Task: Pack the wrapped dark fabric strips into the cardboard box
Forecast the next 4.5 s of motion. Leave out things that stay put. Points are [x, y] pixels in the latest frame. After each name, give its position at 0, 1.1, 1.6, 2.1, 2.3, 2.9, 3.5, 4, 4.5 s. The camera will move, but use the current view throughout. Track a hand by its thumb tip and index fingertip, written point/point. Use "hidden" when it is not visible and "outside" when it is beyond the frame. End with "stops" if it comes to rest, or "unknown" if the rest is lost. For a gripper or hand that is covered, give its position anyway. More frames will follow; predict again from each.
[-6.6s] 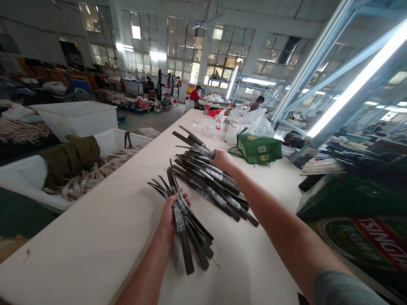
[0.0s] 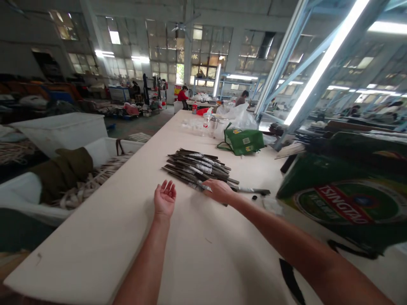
bunch of wrapped dark fabric strips: [201, 185] [187, 196] [187, 196] [185, 195] [198, 192] [190, 182] [178, 200] [178, 203] [179, 203]
left hand: [161, 183]/[167, 181] [158, 181]/[163, 179] [157, 181]/[161, 179] [147, 183]/[149, 180] [146, 183]/[149, 179] [161, 178]/[161, 174] [169, 183]/[171, 181] stops
right hand: [205, 190]/[203, 184] [205, 184]/[208, 190] [195, 185]/[196, 183] [179, 196]/[182, 192] [189, 189]/[190, 185] [187, 191]/[188, 186] [187, 172]/[191, 169] [202, 163]/[204, 167] [222, 192]/[222, 189]

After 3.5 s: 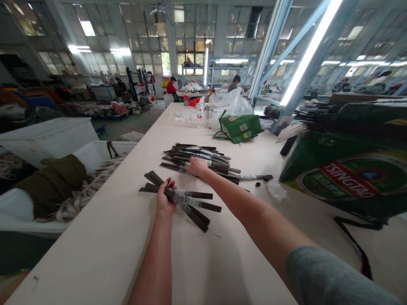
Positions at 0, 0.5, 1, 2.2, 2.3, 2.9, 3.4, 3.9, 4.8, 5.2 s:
left hand: [168, 182]/[170, 180] [168, 181]/[172, 179] [169, 181]/[173, 179] [162, 181]/[166, 180] [162, 181]/[166, 180] [164, 181]/[167, 180] [164, 181]/[167, 180] [156, 180]/[170, 178] [171, 181]/[170, 179] [172, 181]/[171, 179]
right hand: [185, 168]/[190, 164] [201, 157]/[203, 161] [224, 185]/[224, 181] [189, 176]/[188, 173] [191, 176]/[191, 172] [190, 179]/[190, 175] [187, 176]/[187, 171] [184, 193]/[185, 188] [199, 169]/[198, 168] [226, 174]/[226, 172]

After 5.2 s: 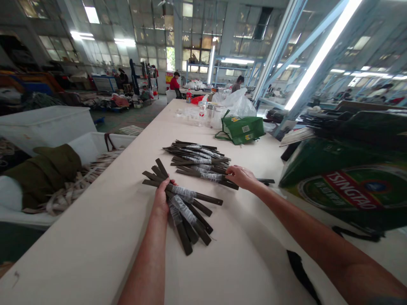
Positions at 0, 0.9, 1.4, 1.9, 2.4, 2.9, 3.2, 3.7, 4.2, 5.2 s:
bunch of wrapped dark fabric strips: [179, 202] [176, 206] [174, 212] [174, 212] [173, 213] [175, 211] stops
wrapped bundle of dark fabric strips: [249, 180] [189, 190] stops
wrapped bundle of dark fabric strips: hidden [205, 168] [205, 168] [205, 168] [205, 168] [196, 167] [194, 174] [192, 177] [196, 177] [196, 177]
right hand: [226, 176]/[226, 173] [208, 193]/[206, 179] [240, 189]/[236, 189] [241, 205]/[240, 197] [197, 178]/[197, 178] [198, 175]/[201, 167] [197, 177]/[197, 175] [197, 181]/[203, 178] [205, 169]/[202, 170] [241, 178]/[238, 173]

